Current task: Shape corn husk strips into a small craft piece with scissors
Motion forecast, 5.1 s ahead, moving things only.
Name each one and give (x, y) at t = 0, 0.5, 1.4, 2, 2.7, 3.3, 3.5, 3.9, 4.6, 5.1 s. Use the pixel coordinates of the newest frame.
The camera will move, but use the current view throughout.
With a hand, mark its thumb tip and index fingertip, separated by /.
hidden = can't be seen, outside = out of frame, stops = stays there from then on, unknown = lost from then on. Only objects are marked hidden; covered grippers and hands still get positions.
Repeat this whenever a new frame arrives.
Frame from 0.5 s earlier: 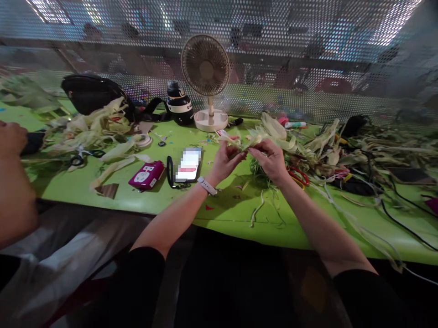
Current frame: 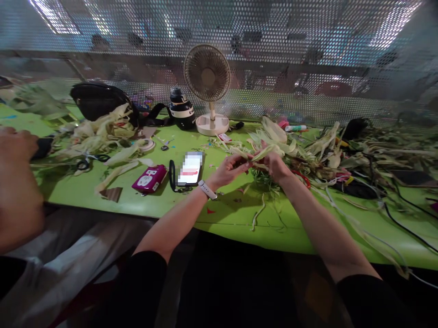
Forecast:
knotted corn husk strip: (253, 159) (255, 164) (253, 164) (245, 163) (249, 156) (249, 155) (251, 154) (246, 154) (244, 155) (244, 157)
left hand: (252, 165)/(253, 161) (254, 171)/(256, 166) (252, 167)/(253, 164) (244, 168)/(247, 167) (244, 160)/(247, 151) (244, 155)/(241, 148) (234, 146)/(232, 152) (247, 157)/(243, 160) (247, 158)/(241, 161) (247, 157)/(240, 154)
right hand: (261, 141)/(258, 156) (253, 155)/(255, 158) (254, 145)/(255, 159) (247, 169)/(252, 173) (255, 162)/(256, 167) (246, 166)/(248, 164) (249, 158)/(251, 155) (247, 159)/(254, 135) (249, 163)/(241, 154) (249, 163)/(240, 158)

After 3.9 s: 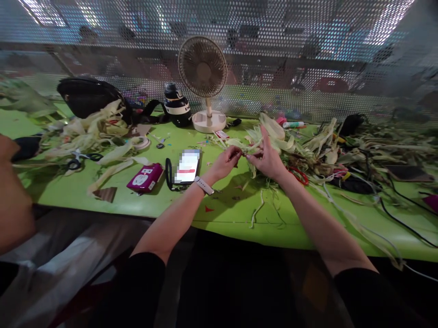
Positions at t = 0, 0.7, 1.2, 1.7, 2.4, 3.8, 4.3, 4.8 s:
knotted corn husk strip: (244, 151) (242, 152) (242, 154) (244, 151) (242, 155) (236, 151) stops
left hand: (245, 154)/(241, 157) (245, 155)/(239, 158) (245, 155)/(237, 152) (247, 155)/(241, 153) (246, 158)/(242, 160) (239, 147)/(236, 151) (238, 148)/(233, 149) (239, 155)/(235, 158)
right hand: (245, 156)/(252, 132) (247, 160)/(238, 152) (247, 161)/(238, 155) (249, 157)/(240, 154) (248, 159)/(240, 142) (233, 162)/(235, 167) (235, 163)/(240, 167) (237, 163)/(233, 156)

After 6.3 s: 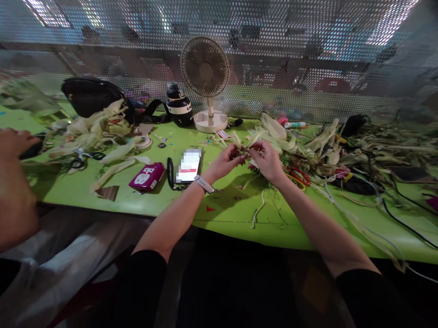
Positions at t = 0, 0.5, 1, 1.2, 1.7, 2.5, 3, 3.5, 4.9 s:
left hand: (249, 158)/(244, 152) (241, 148)/(236, 146) (248, 163)/(244, 163) (248, 161)/(248, 160) (250, 155)/(244, 154) (241, 152)/(234, 150) (239, 153)/(234, 150) (245, 161)/(244, 160) (243, 150)/(238, 150)
right hand: (246, 149)/(250, 149) (243, 152)/(245, 155) (247, 153)/(247, 154) (248, 152)/(249, 153) (249, 148)/(248, 150) (244, 158)/(247, 162) (243, 162)/(241, 160) (244, 157)/(244, 157) (247, 154)/(246, 151)

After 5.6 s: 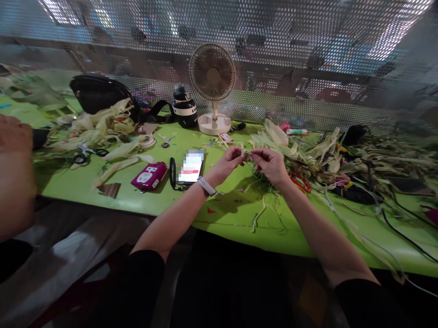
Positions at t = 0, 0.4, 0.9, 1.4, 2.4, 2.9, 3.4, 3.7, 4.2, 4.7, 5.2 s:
left hand: (249, 156)/(242, 156) (249, 160)/(243, 158) (251, 160)/(242, 159) (254, 162)/(244, 157) (250, 166)/(250, 158) (248, 154)/(245, 154) (251, 160)/(248, 159) (249, 158)/(246, 160) (249, 153)/(244, 157) stops

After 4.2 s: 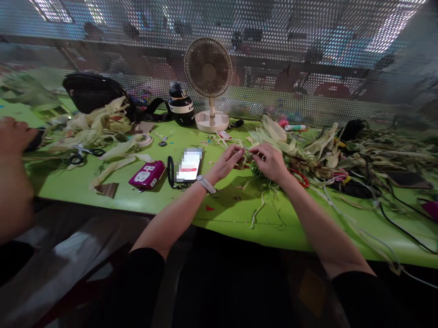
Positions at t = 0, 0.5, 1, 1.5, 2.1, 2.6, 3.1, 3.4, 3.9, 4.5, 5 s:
left hand: (246, 150)/(242, 154) (245, 153)/(239, 156) (246, 149)/(240, 154) (248, 151)/(242, 158) (249, 157)/(242, 162) (254, 169)/(253, 168) (250, 156)/(242, 162) (248, 153)/(242, 159) (253, 158)/(245, 164) (246, 151)/(246, 156) (248, 154)/(241, 158)
right hand: (253, 156)/(248, 155) (251, 160)/(249, 160) (252, 159)/(247, 157) (245, 157)/(246, 160) (251, 161)/(251, 160) (244, 154)/(245, 159) unknown

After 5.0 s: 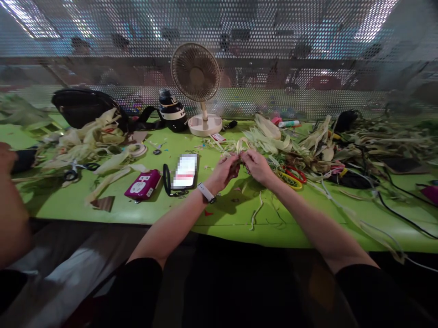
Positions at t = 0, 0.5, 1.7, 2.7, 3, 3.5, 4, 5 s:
knotted corn husk strip: (240, 150) (243, 151) (232, 152) (239, 160) (240, 161) (240, 160) (240, 149) (243, 149)
left hand: (242, 155)/(236, 160) (245, 154)/(243, 161) (231, 145)/(234, 150) (240, 152)/(234, 147) (243, 155)/(239, 150) (238, 150)/(233, 147) (243, 153)/(237, 161) (245, 157)/(239, 164)
right hand: (239, 150)/(246, 163) (246, 145)/(252, 156) (231, 163)/(236, 167) (239, 163)/(239, 162) (240, 163)/(239, 164) (240, 161)/(245, 164) (243, 153)/(244, 152) (250, 155)/(236, 150)

